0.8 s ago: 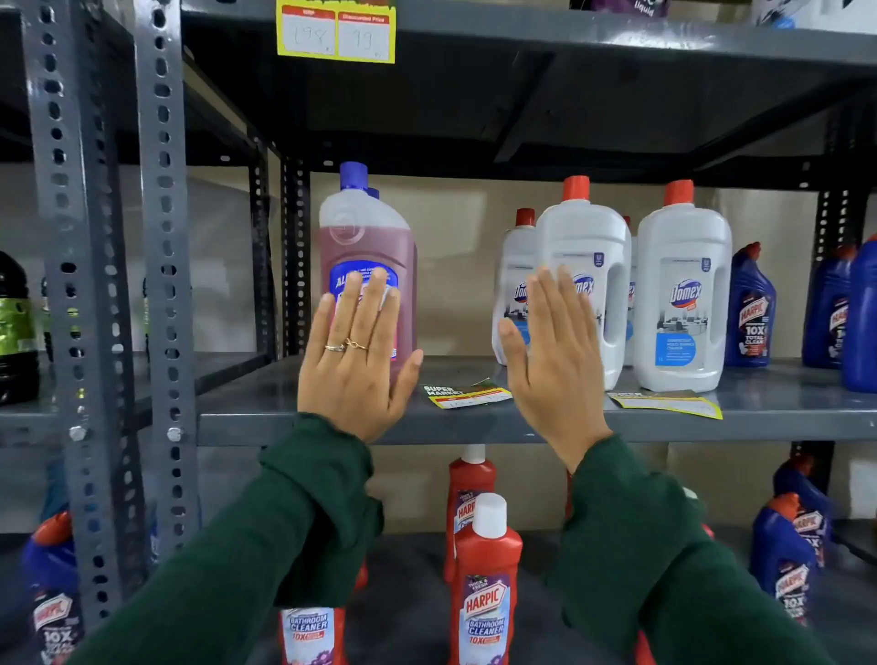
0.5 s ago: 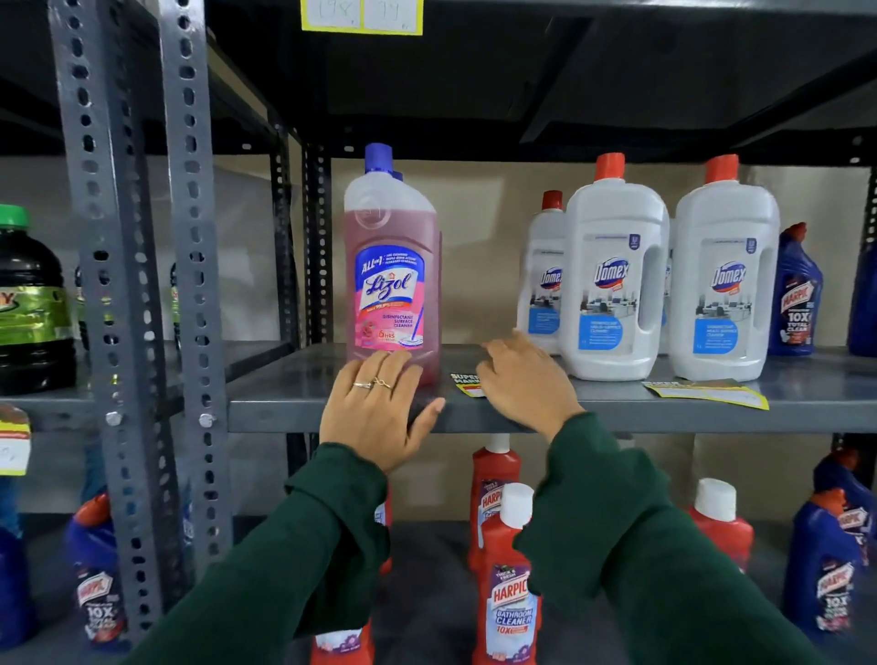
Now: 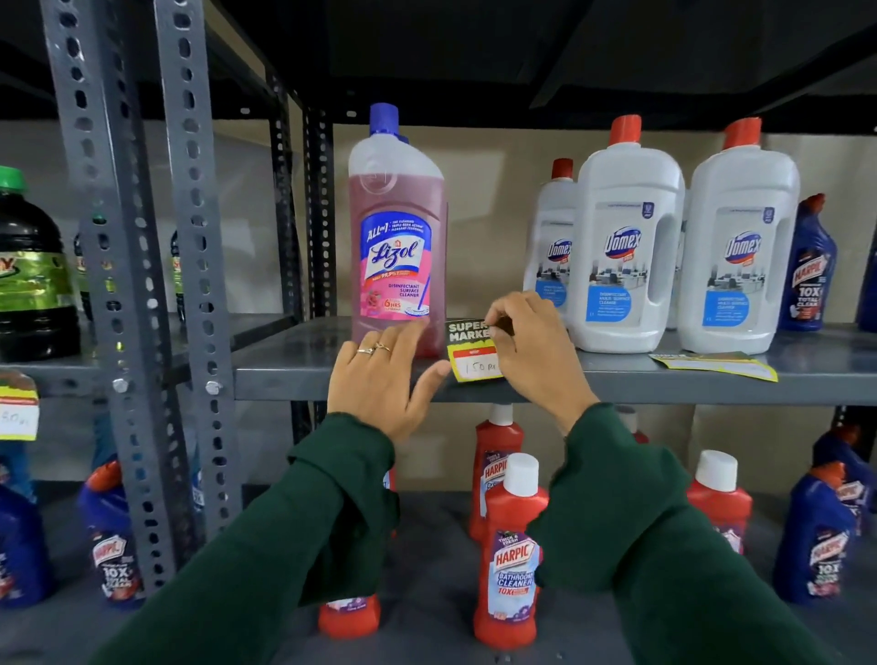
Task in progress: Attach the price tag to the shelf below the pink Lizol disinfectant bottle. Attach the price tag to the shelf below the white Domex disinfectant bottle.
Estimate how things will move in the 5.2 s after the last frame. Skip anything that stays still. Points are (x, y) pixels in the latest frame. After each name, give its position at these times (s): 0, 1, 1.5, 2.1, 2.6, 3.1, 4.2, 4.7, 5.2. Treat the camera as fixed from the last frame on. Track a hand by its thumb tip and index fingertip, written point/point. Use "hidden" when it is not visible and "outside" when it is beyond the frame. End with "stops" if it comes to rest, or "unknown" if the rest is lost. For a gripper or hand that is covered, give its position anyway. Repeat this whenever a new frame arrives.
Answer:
yellow price tag marked 150/75: (477, 351) (394, 423) (392, 416) (395, 411) (398, 406) (351, 406) stops
yellow price tag marked 200/160: (715, 365) (715, 365) (715, 365) (715, 365) (715, 365) (715, 365) (710, 400) (711, 426) (714, 410)
left hand: (442, 350)/(416, 330) (381, 392)/(368, 398) (377, 374)/(370, 384) (374, 370)/(379, 356) (339, 373)/(367, 347) (458, 342)/(472, 325) (694, 374)/(695, 377) (687, 392)/(682, 396) (687, 373)/(686, 383)
right hand: (499, 333)/(491, 324) (414, 391)/(424, 397) (413, 379)/(421, 387) (392, 375)/(435, 361) (436, 370)/(438, 377) (583, 336)/(573, 318) (759, 381)/(748, 376) (739, 390)/(744, 395) (743, 377)/(747, 376)

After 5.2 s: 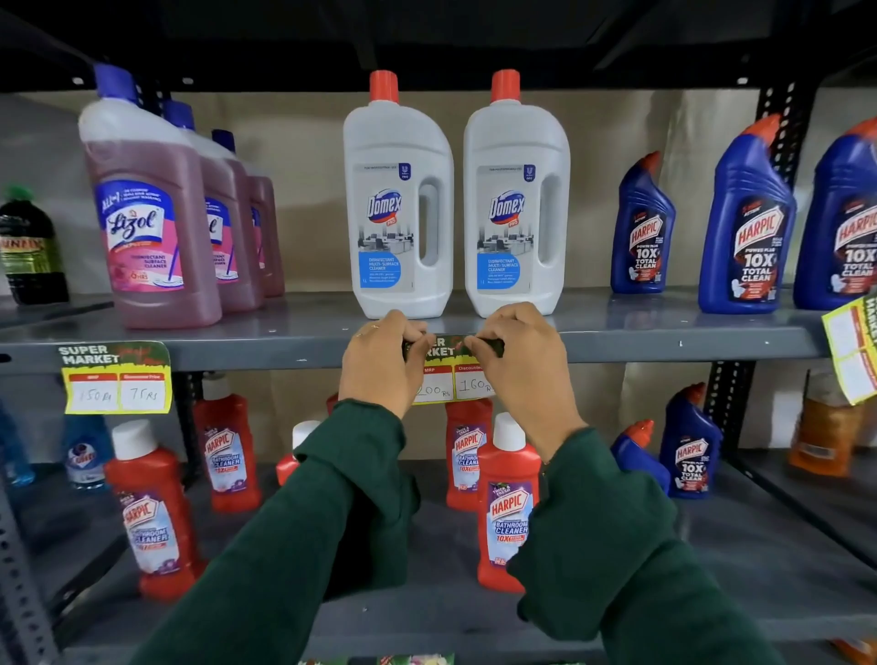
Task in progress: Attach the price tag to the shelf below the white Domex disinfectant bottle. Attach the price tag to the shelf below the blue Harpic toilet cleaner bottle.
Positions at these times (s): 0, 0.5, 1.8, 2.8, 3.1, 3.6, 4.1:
yellow price tag marked 200/160: (452, 372) (456, 372) (497, 370) stops
yellow price tag marked 120/100: (852, 348) (852, 348) outside outside outside outside outside
left hand: (429, 337)/(419, 346) (430, 326)/(429, 339) (773, 335)/(736, 333) (821, 358)/(794, 367) (823, 333)/(797, 349) (823, 323)/(794, 338) (822, 324)/(801, 334)
right hand: (471, 338)/(482, 337) (471, 333)/(488, 343) outside (861, 352)/(864, 351) (866, 333)/(865, 335) (860, 331)/(861, 336) (862, 326)/(870, 329)

